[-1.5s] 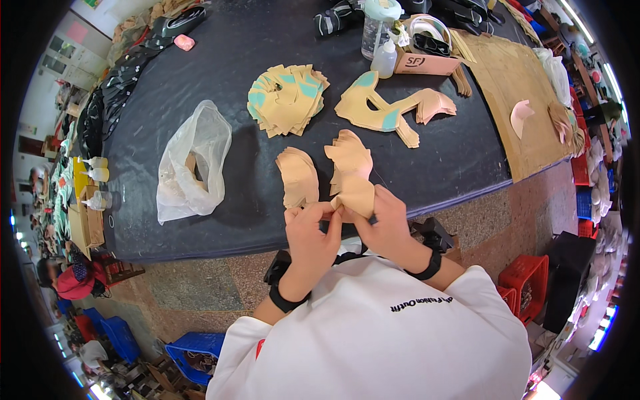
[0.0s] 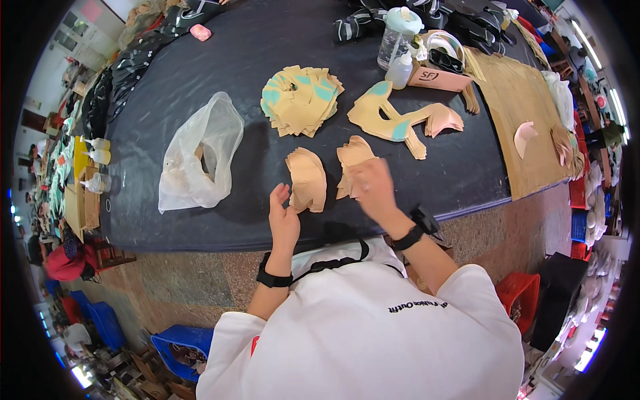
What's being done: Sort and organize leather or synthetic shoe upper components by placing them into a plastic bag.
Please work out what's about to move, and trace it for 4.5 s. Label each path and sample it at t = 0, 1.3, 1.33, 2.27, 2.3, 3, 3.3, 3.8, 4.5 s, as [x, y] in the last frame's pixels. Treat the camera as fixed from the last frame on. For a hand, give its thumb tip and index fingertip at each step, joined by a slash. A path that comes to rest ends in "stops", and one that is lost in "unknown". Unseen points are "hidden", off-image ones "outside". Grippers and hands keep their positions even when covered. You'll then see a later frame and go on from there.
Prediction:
tan curved shoe upper piece: [308, 179] [323, 186] [324, 185] [336, 199] [337, 201] [334, 211] [336, 206] [330, 206] [324, 189]
left hand: [288, 207]/[282, 185] [310, 178]/[323, 179] [309, 178]/[321, 179] [326, 181]/[330, 193] [330, 189]/[332, 200] [334, 207]/[324, 215] [336, 208]/[329, 212] [328, 203]/[331, 206] [323, 195]/[324, 185]
right hand: [351, 178]/[350, 171] [338, 179]/[339, 175] [339, 178]/[341, 174] [346, 195]/[349, 189] [348, 195]/[349, 189] [346, 203]/[338, 196] [345, 203]/[341, 197] [342, 198]/[335, 192] [339, 188]/[334, 173]

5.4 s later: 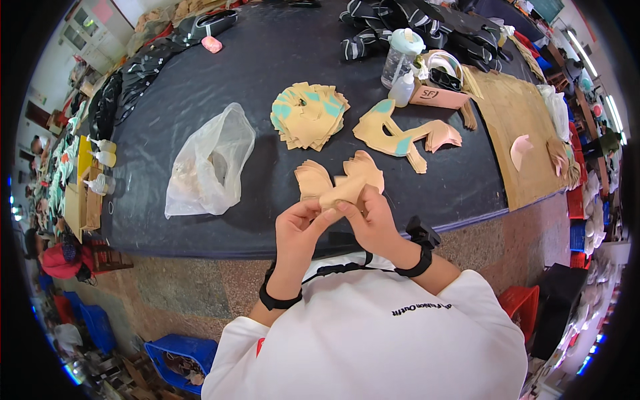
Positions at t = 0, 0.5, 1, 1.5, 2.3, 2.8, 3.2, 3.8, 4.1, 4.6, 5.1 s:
tan curved shoe upper piece: [343, 193] [339, 208] [368, 212] [366, 173] hidden hidden hidden hidden hidden hidden hidden
tan curved shoe upper piece: [313, 179] [313, 179] [313, 179] [316, 187] [370, 191] [359, 161] stops
tan curved shoe upper piece: hidden hidden hidden hidden [312, 186] [314, 187] [317, 198] [329, 201] [332, 205] [337, 210] [338, 208]
left hand: [329, 211]/[333, 206] [328, 213]/[337, 214] [358, 221]/[364, 225] [301, 216]/[295, 195] [361, 197]/[355, 174] [295, 212]/[291, 195] [305, 212]/[301, 193] [333, 203]/[330, 200] [335, 208]/[334, 202] [339, 214]/[337, 207] [338, 215]/[335, 205]
right hand: [337, 206]/[336, 194] [350, 204]/[333, 204] [375, 202]/[363, 195] [332, 197]/[335, 184] [377, 198]/[374, 193] [321, 204]/[317, 194] [325, 193]/[325, 188] [346, 196]/[346, 191] [346, 200]/[342, 192] [349, 207]/[340, 201] [350, 208]/[342, 201]

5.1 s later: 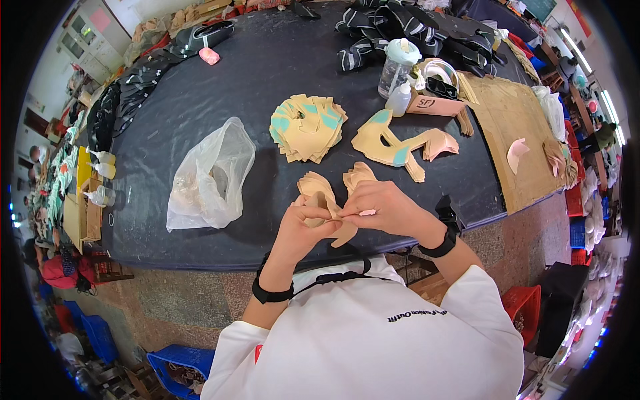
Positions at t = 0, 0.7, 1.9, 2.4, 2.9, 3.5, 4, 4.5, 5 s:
tan curved shoe upper piece: [339, 222] [339, 216] [349, 193] [365, 220] [367, 187] stops
tan curved shoe upper piece: hidden hidden [325, 194] [325, 194] [320, 200] [315, 205] [328, 237] [327, 257] [335, 254]
left hand: [339, 227]/[336, 218] [335, 216]/[337, 210] [329, 211]/[329, 205] [347, 225]/[353, 226] [304, 217]/[298, 206] [304, 208]/[304, 203] [332, 222]/[323, 230] [328, 243]/[323, 246] [329, 243]/[322, 246]
right hand: [351, 221]/[343, 215] [347, 216]/[339, 207] [339, 211]/[337, 198] [369, 220]/[356, 209] [334, 210]/[332, 197] [325, 203]/[325, 197] [339, 221]/[342, 215] [337, 240]/[337, 234] [343, 232]/[342, 230]

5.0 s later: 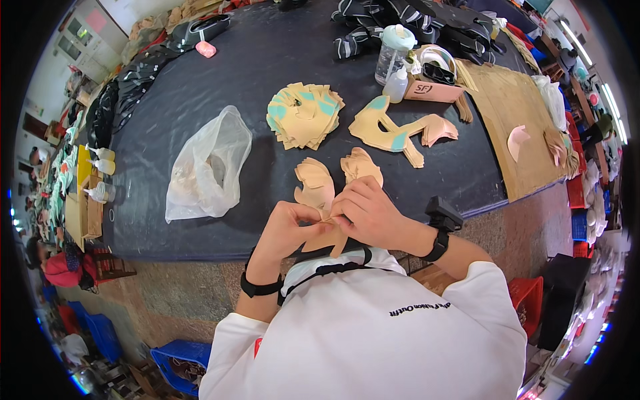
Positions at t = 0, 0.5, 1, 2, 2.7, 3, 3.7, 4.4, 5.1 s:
tan curved shoe upper piece: [326, 228] [327, 218] [325, 194] [343, 200] [344, 195] [346, 194] [345, 196] [357, 162] [357, 162]
tan curved shoe upper piece: hidden hidden hidden [320, 166] [320, 166] [320, 166] [320, 166] [320, 166] [315, 188]
left hand: [326, 227]/[319, 230] [330, 223]/[321, 225] [322, 206]/[325, 197] [332, 212]/[332, 198] [335, 210]/[337, 197] [339, 210]/[341, 197] [343, 217]/[343, 207] [314, 211]/[314, 195] [311, 207]/[309, 189]
right hand: [340, 215]/[339, 212] [340, 216]/[337, 210] [345, 200]/[340, 191] [348, 191]/[338, 195] [347, 191]/[339, 195] [353, 190]/[345, 192] [357, 201]/[343, 200] [376, 168]/[380, 156] [330, 190]/[329, 186]

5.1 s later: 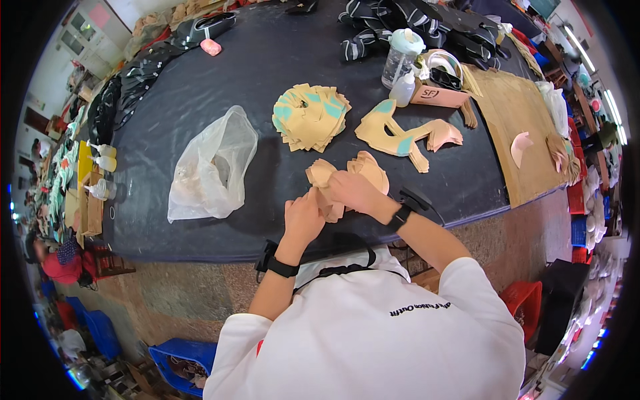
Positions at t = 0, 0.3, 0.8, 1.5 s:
tan curved shoe upper piece: [326, 194] [331, 200] [352, 219] [360, 219]
left hand: [316, 210]/[314, 191] [317, 198]/[318, 190] [342, 211]/[336, 219] [343, 215]/[339, 219]
right hand: [335, 193]/[334, 188] [346, 189]/[347, 182] [351, 209]/[346, 205] [358, 214]/[346, 209]

